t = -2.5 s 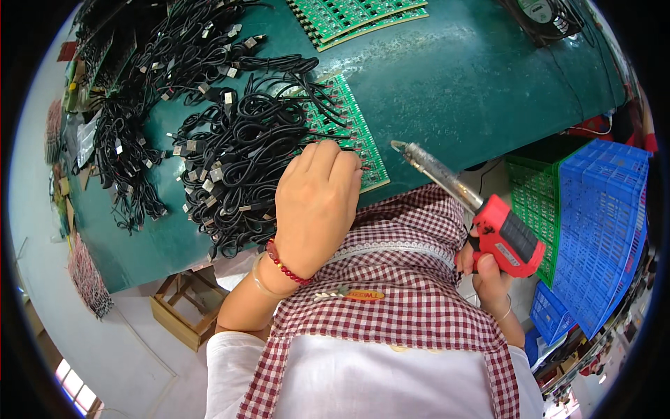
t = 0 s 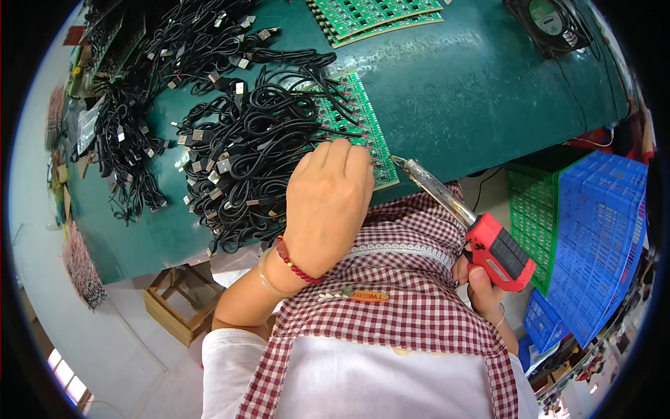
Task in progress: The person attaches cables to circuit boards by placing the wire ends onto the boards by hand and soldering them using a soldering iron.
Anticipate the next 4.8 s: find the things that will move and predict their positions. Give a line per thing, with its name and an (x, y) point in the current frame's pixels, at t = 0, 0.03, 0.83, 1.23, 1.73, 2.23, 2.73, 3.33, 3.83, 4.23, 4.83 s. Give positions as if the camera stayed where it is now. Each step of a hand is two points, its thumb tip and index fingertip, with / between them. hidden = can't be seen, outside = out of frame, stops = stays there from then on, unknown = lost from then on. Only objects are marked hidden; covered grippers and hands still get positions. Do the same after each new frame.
red soldering gun: (485, 237) (485, 237) (470, 240) (477, 240) (506, 226) (519, 212) (531, 199) (534, 197) (538, 198) (532, 202) (528, 205)
bundled black USB cable: (298, 58) (298, 58) (298, 58) (298, 58) (298, 58) (306, 75) (213, 85) (188, 92) (167, 100) (267, 196) (346, 230)
left hand: (361, 169)/(359, 168) (361, 168)/(360, 167) (366, 166)/(363, 167) (366, 167)/(365, 167) (339, 138)/(338, 135) (288, 75)/(300, 64) (216, 83)/(208, 85) (154, 116)/(161, 106) (167, 104)/(175, 87) (284, 146)/(313, 103) (374, 184)/(392, 156)
right hand: (470, 270)/(462, 271) (470, 270)/(462, 271) (452, 275)/(450, 264) (462, 276)/(459, 247) (493, 259)/(483, 230) (508, 244)/(498, 219) (518, 232)/(509, 207) (522, 229)/(513, 206) (524, 231)/(515, 206) (522, 238)/(508, 207) (519, 238)/(502, 211)

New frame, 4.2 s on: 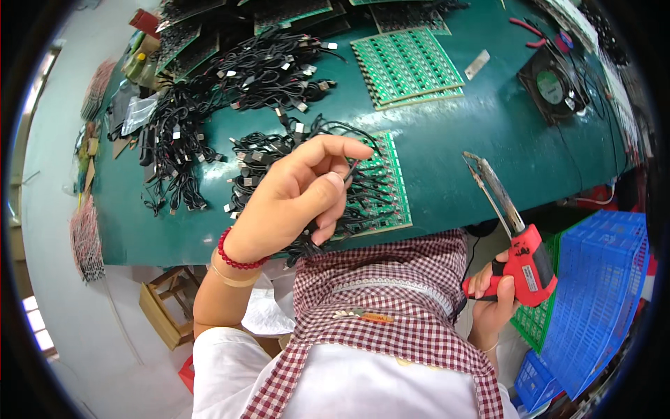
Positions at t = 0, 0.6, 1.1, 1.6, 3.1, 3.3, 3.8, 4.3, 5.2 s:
red soldering gun: (522, 249) (519, 253) (514, 249) (513, 248) (475, 285) (488, 282) (483, 284) (481, 288) (474, 289)
bundled black USB cable: (319, 215) (371, 254) (375, 260) (375, 261) (393, 215) hidden hidden hidden hidden
left hand: (342, 180)/(366, 154) (397, 222)/(413, 203) (401, 229)/(420, 217) (397, 234)/(410, 213) (381, 227)/(383, 222) unknown
right hand: (511, 279)/(502, 254) (509, 279)/(497, 258) (503, 278)/(491, 258) (502, 278)/(490, 257) (459, 314)/(458, 308) (472, 314)/(467, 296) (469, 314)/(463, 305) (466, 318)/(463, 299) (460, 316)/(456, 310)

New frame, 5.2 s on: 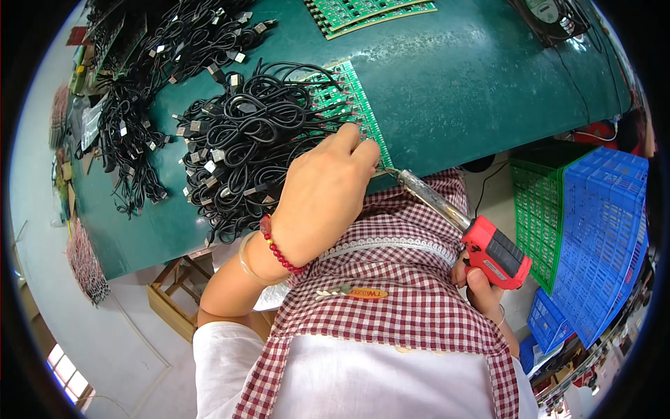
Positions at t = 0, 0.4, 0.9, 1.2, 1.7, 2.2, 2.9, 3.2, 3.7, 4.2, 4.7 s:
red soldering gun: (479, 238) (482, 241) (477, 242) (497, 236) (476, 239) (510, 235) (606, 79) (619, 133) (619, 180) (629, 208) (629, 210)
green circuit board with attached cables: (340, 119) (340, 119) (340, 119) (340, 119) (340, 119) (340, 119) (293, 129) (313, 159) (66, 124) hidden hidden
left hand: (367, 167)/(365, 164) (366, 166)/(362, 162) (366, 165)/(362, 161) (365, 165)/(363, 161) (367, 165)/(363, 163) (372, 163)/(371, 162) (374, 136)/(356, 114) (350, 222)/(330, 194) unknown
right hand: (466, 272)/(461, 263) (464, 276)/(458, 273) (456, 277)/(454, 272) (485, 271)/(469, 260) (462, 272)/(457, 262) (498, 272)/(489, 240) (600, 77)/(591, 81) (612, 135)/(600, 133) (612, 185)/(605, 172) (624, 215)/(617, 197) (624, 217)/(617, 199)

